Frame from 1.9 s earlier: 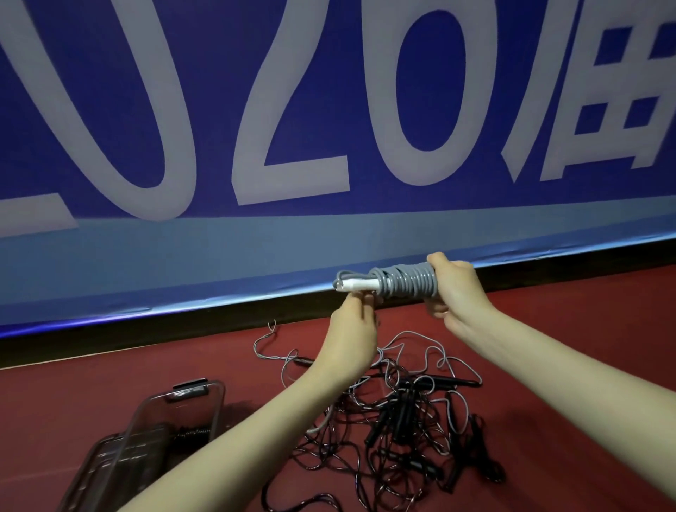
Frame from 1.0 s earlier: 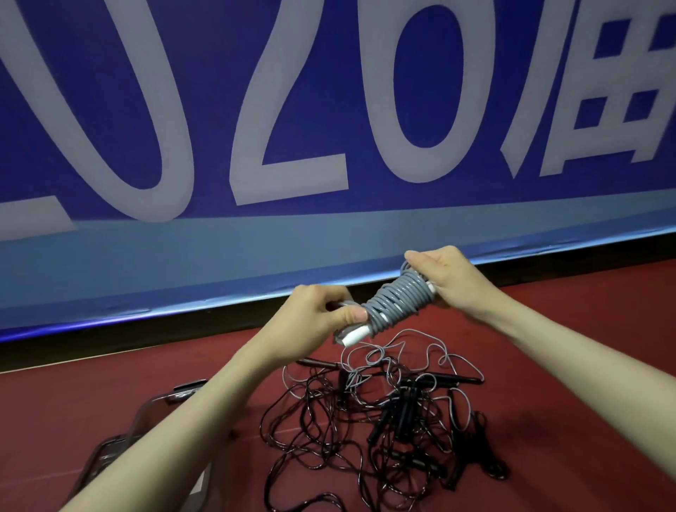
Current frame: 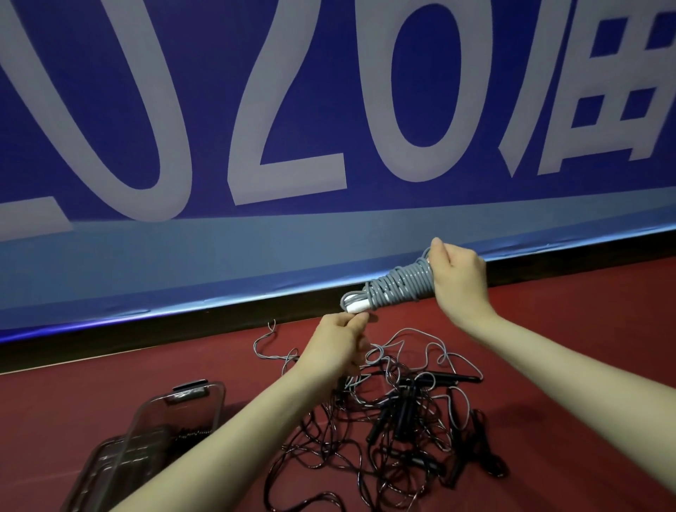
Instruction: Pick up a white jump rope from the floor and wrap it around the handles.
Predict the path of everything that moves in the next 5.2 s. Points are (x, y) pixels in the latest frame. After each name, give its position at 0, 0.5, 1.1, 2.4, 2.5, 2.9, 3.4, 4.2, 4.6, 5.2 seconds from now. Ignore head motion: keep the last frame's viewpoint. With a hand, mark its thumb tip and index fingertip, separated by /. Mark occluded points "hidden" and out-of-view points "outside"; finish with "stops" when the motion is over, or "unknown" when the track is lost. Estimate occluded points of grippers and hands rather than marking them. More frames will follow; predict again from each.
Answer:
white jump rope with grey cord: (395, 286) (365, 302) (356, 310) (362, 317) (365, 317) (366, 311) (375, 309) (383, 305) (380, 311) (377, 318)
left hand: (364, 315)/(380, 322) (327, 292)/(328, 314) (319, 287)/(318, 313) (346, 296)/(338, 321) (348, 294)/(339, 322) (339, 292)/(330, 284) (317, 276)/(321, 278) (330, 284)/(323, 285) (339, 295)/(307, 274) (337, 294)/(320, 286)
right hand: (438, 237)/(449, 271) (389, 297)/(399, 284) (367, 340)/(384, 336) (368, 345)/(342, 281) (367, 345)/(347, 281) (365, 343)/(346, 284) (365, 328)/(352, 281) (381, 311)/(356, 290) (382, 319)/(355, 289) (378, 335)/(349, 295)

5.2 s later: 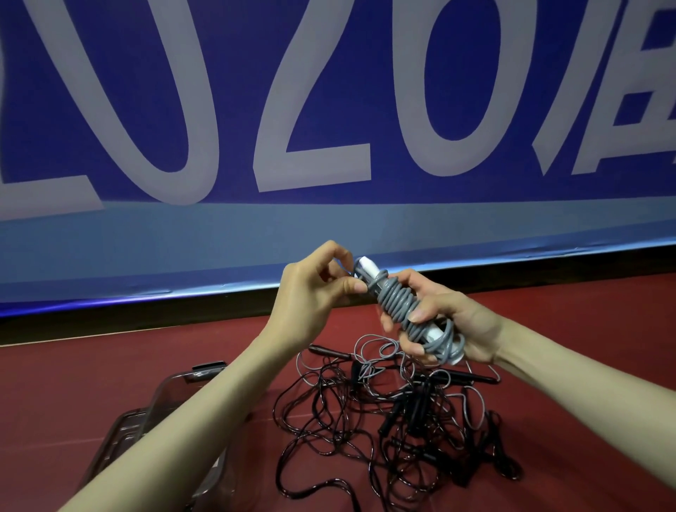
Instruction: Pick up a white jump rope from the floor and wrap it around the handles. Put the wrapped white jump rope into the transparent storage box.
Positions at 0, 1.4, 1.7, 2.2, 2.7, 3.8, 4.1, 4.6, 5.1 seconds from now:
white jump rope with grey cord: (408, 308) (385, 323) (351, 342) (301, 360) (248, 388) (220, 442) (220, 438) (218, 433) (206, 433)
left hand: (366, 282)/(351, 273) (328, 290)/(326, 289) (283, 305)/(288, 311) (246, 357)/(254, 347) (228, 399)/(228, 366) (178, 444)/(186, 433) (181, 434)/(191, 421) (187, 428)/(193, 414) (266, 364)/(274, 362)
right hand: (410, 325)/(378, 284) (383, 333)/(356, 304) (350, 362)/(330, 337) (302, 380)/(300, 355) (251, 402)/(245, 375) (233, 395)/(232, 377) (234, 396)/(234, 377) (248, 392)/(237, 377) (338, 360)/(327, 361)

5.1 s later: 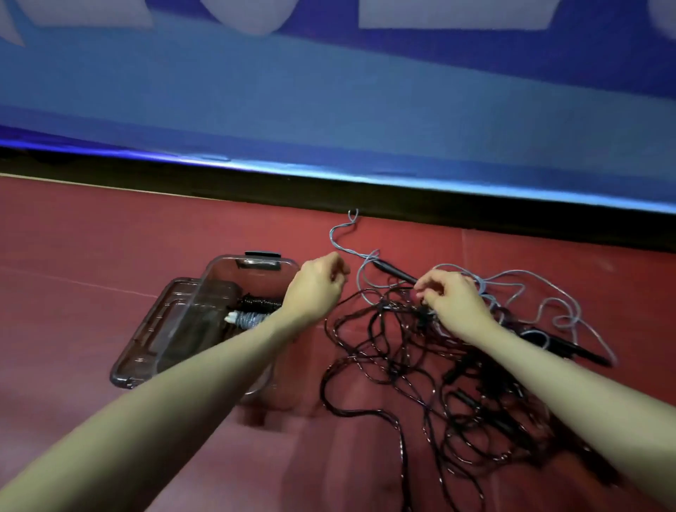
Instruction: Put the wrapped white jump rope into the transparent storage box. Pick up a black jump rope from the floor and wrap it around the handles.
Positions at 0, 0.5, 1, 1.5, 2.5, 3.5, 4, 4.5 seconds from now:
black jump rope: (380, 354) (380, 354) (380, 354) (380, 354) (397, 362) (495, 180) (576, 261) (647, 233)
left hand: (336, 275)/(346, 275) (433, 314)/(431, 317) (424, 391)/(421, 383) (364, 411)/(375, 394) (402, 404)/(395, 400) outside outside outside
right hand: (428, 294)/(414, 292) (580, 348)/(567, 346) (522, 411)/(508, 407) (483, 445)/(466, 441) (482, 392)/(485, 401) outside (661, 288)/(650, 284) outside

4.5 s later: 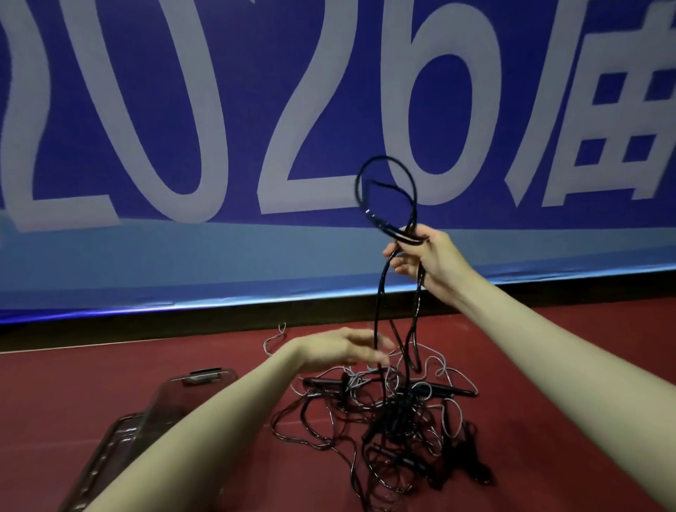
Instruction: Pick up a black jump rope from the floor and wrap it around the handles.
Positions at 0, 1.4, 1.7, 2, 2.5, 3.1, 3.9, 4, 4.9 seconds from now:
black jump rope: (389, 301) (369, 309) (358, 326) (358, 334) (356, 352) (348, 350) (341, 352) (343, 352) (316, 367)
left hand: (387, 357)/(398, 348) (304, 336)/(305, 340) (309, 268)/(314, 279) (311, 262)/(320, 272) (331, 275)/(338, 284) (327, 274)/(334, 282) (348, 282)/(352, 294) (346, 300)/(343, 305) (313, 248)/(322, 256)
right hand: (399, 241)/(395, 238) (446, 264)/(447, 263) (423, 305)/(421, 300) (410, 319)/(410, 319) (414, 332)/(407, 332) (410, 334)/(400, 332) (373, 292)/(366, 296) (379, 280)/(371, 284) (435, 322)/(438, 326)

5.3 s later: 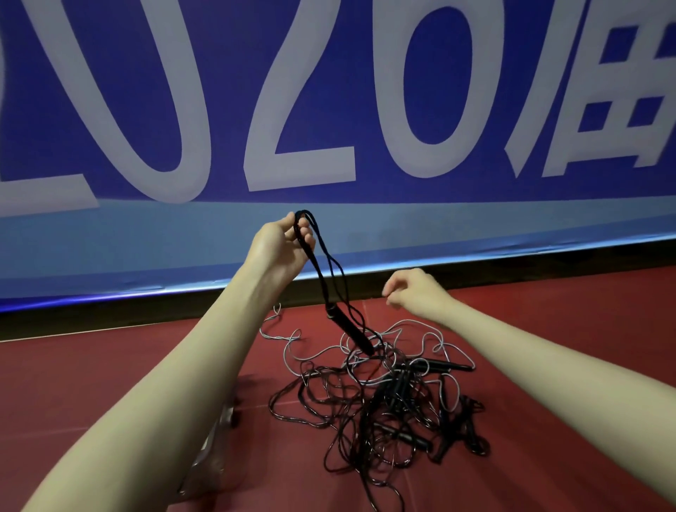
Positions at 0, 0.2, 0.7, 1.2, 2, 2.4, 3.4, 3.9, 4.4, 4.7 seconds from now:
black jump rope: (343, 322) (337, 328) (347, 328) (373, 320) (378, 304) (374, 302) (359, 271) (443, 236) (438, 234) (407, 257)
left hand: (296, 217)/(306, 217) (310, 211)/(319, 203) (301, 189)/(307, 178) (265, 236)/(260, 225) (288, 247)/(292, 251) (355, 260)/(350, 286) (320, 251)/(322, 263) (362, 308)/(350, 333) (382, 336)/(363, 354) (329, 261)/(332, 264)
right hand: (389, 302)/(385, 299) (362, 327)/(355, 291) (329, 344)/(328, 350) (376, 340)/(384, 340) (371, 315)/(374, 315) (371, 324)/(379, 323) (370, 292)/(373, 295) (431, 235)/(427, 244) (424, 237)/(419, 244) (409, 268)/(403, 258)

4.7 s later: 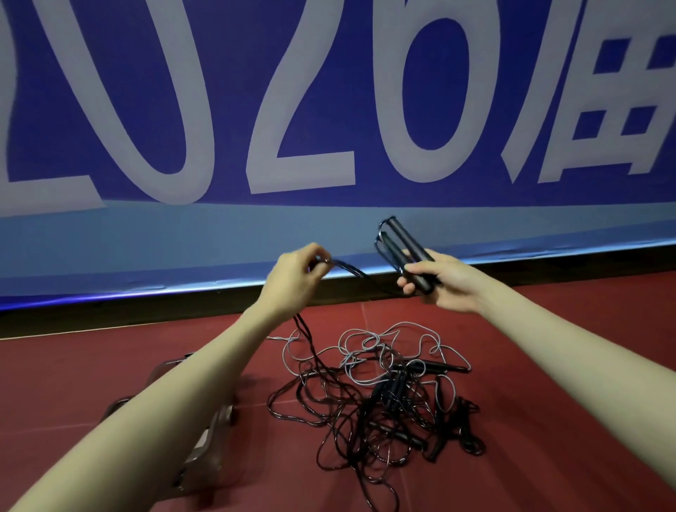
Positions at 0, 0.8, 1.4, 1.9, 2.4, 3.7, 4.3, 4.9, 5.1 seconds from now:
black jump rope: (402, 259) (359, 270) (356, 259) (339, 239) (347, 243) (380, 234) (366, 294) (316, 313) (301, 272)
left hand: (328, 261)/(330, 264) (330, 274)/(339, 266) (334, 234)/(340, 240) (309, 228)/(315, 234) (317, 234)/(324, 240) (387, 279)/(368, 298) (359, 257)/(358, 265) (330, 281)/(318, 302) (312, 278)/(306, 293)
right hand: (404, 270)/(399, 260) (375, 293)/(353, 282) (365, 272)/(355, 254) (360, 257)/(364, 227) (372, 236)/(371, 233) (417, 219)/(422, 235) (378, 265)/(397, 274) (337, 261)/(356, 282) (330, 231)/(339, 257)

